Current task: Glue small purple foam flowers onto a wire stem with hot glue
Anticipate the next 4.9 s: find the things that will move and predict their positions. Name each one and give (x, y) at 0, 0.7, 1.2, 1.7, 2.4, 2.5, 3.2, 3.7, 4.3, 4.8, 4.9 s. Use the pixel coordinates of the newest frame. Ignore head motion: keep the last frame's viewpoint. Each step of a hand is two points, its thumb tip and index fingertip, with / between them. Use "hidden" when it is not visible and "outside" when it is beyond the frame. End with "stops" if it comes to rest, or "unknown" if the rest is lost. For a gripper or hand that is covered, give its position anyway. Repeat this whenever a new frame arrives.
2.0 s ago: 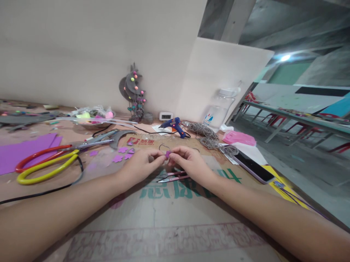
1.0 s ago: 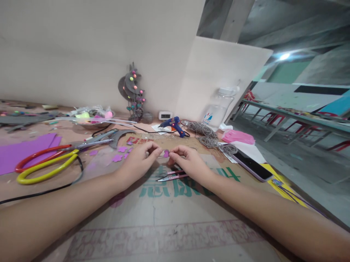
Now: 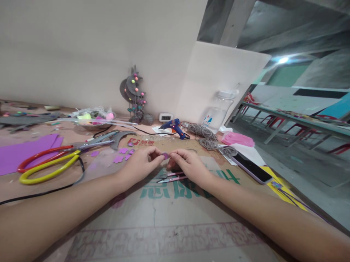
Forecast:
purple foam flower on thin grey stem: (166, 156) (166, 157) (167, 158) (167, 158) (167, 161) (167, 162) (167, 159) (168, 158) (168, 157) (162, 149) (162, 149)
left hand: (165, 157)/(163, 162) (164, 155)/(164, 161) (164, 159)/(166, 162) (165, 156)/(167, 159) (165, 160)/(165, 164) (166, 161)/(165, 165) (164, 160)/(163, 163) (166, 159)/(164, 162) (165, 159)/(163, 161) (162, 150)/(160, 153) (162, 150)/(159, 154)
right hand: (171, 153)/(170, 163) (169, 157)/(170, 161) (170, 156)/(170, 161) (168, 158)/(169, 161) (168, 157)/(169, 162) (169, 157)/(170, 163) (173, 151)/(170, 157) (176, 148)/(181, 151) (193, 130)/(194, 133) (182, 146)/(184, 153) (178, 153)/(180, 156)

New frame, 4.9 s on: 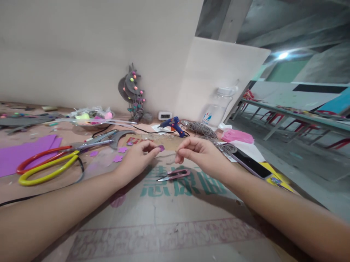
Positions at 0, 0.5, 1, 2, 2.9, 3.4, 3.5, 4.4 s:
purple foam flower on thin grey stem: (161, 148) (162, 149) (163, 150) (166, 150) (168, 154) (169, 155) (168, 154) (162, 148)
pink thread snips: (174, 175) (174, 175) (170, 176) (183, 142) (174, 152) (177, 148) (178, 148) (165, 178)
left hand: (161, 148)/(159, 152) (162, 150)/(161, 153) (163, 150)/(161, 154) (162, 152)/(164, 152) (164, 155)/(165, 157) (165, 156)/(166, 156) (165, 155)/(166, 157) (160, 148)/(160, 151)
right hand: (178, 151)/(179, 154) (175, 171)/(177, 176) (172, 176)/(182, 175) (187, 146)/(177, 138) (179, 153)/(171, 152) (181, 150)/(174, 147) (181, 150)/(174, 148) (171, 166)/(168, 164)

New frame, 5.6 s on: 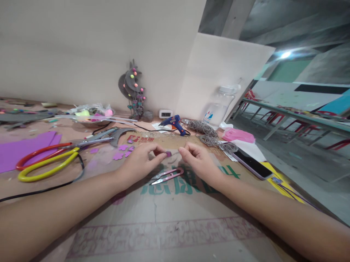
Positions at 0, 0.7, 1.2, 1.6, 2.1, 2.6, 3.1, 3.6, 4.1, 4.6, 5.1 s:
purple foam flower on thin grey stem: (168, 154) (170, 156) (170, 157) (169, 161) (170, 162) (170, 161) stops
left hand: (166, 155)/(164, 157) (168, 157)/(166, 160) (169, 158)/(167, 162) (166, 152)/(166, 152) (155, 142)/(154, 155) (167, 158)/(165, 161) (166, 158)/(165, 160) (169, 157)/(166, 162) (170, 162)/(167, 163) (168, 159)/(166, 161) (167, 158)/(166, 158)
right hand: (180, 148)/(189, 159) (176, 152)/(173, 148) (176, 159)/(170, 148) (175, 161)/(165, 146) (176, 161)/(166, 145) (176, 158)/(169, 146) (175, 155)/(171, 161) (174, 157)/(174, 162) (175, 156)/(173, 161) (173, 158)/(171, 159) (172, 158)/(171, 163)

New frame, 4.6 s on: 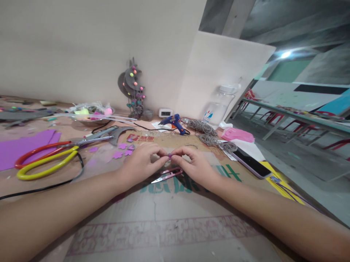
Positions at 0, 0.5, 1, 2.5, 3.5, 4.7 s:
right hand: (173, 157)/(171, 158) (172, 157)/(171, 162) (172, 156)/(172, 165) (174, 156)/(166, 149) (174, 156)/(168, 148) (172, 154)/(171, 156)

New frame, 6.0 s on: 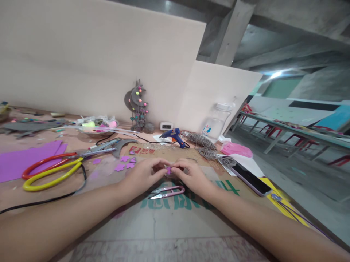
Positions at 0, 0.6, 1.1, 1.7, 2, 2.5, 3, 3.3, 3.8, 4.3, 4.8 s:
purple foam flower on thin grey stem: (168, 170) (170, 168) (166, 165) (167, 165) (166, 165) (165, 162) (165, 163) (165, 162) (163, 161) (162, 159) (161, 158)
blue hot glue gun: (174, 135) (174, 135) (174, 135) (174, 135) (174, 135) (174, 135) (173, 135) (178, 129) (198, 154) (191, 166) (190, 167)
left hand: (168, 171)/(171, 168) (168, 170)/(168, 171) (164, 164)/(163, 169) (164, 165)/(163, 171) (163, 164)/(163, 169) (162, 162)/(162, 166) (162, 162)/(162, 166) (162, 161)/(162, 166) (162, 159)/(159, 165) (160, 159)/(158, 163) (159, 158)/(158, 162)
right hand: (172, 168)/(170, 173) (172, 168)/(172, 174) (178, 161)/(174, 164) (183, 156)/(183, 164) (188, 146)/(188, 149) (189, 130)/(187, 138) (173, 142)/(175, 139) (177, 135)/(179, 135) (188, 159)/(189, 159) (184, 173)/(186, 174) (184, 173)/(187, 172)

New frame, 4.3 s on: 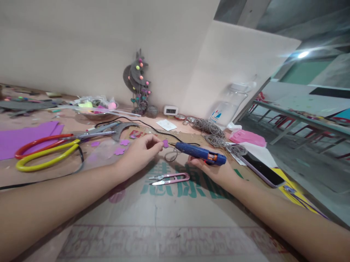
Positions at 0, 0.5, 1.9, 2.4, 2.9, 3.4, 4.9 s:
blue hot glue gun: (199, 153) (198, 153) (197, 153) (197, 154) (197, 154) (200, 146) (186, 120)
right hand: (191, 160)/(192, 160) (190, 160)/(194, 159) (190, 159)/(192, 158) (189, 159)/(193, 159) (189, 159)/(189, 155) (194, 151)/(195, 154) (196, 116)/(196, 117)

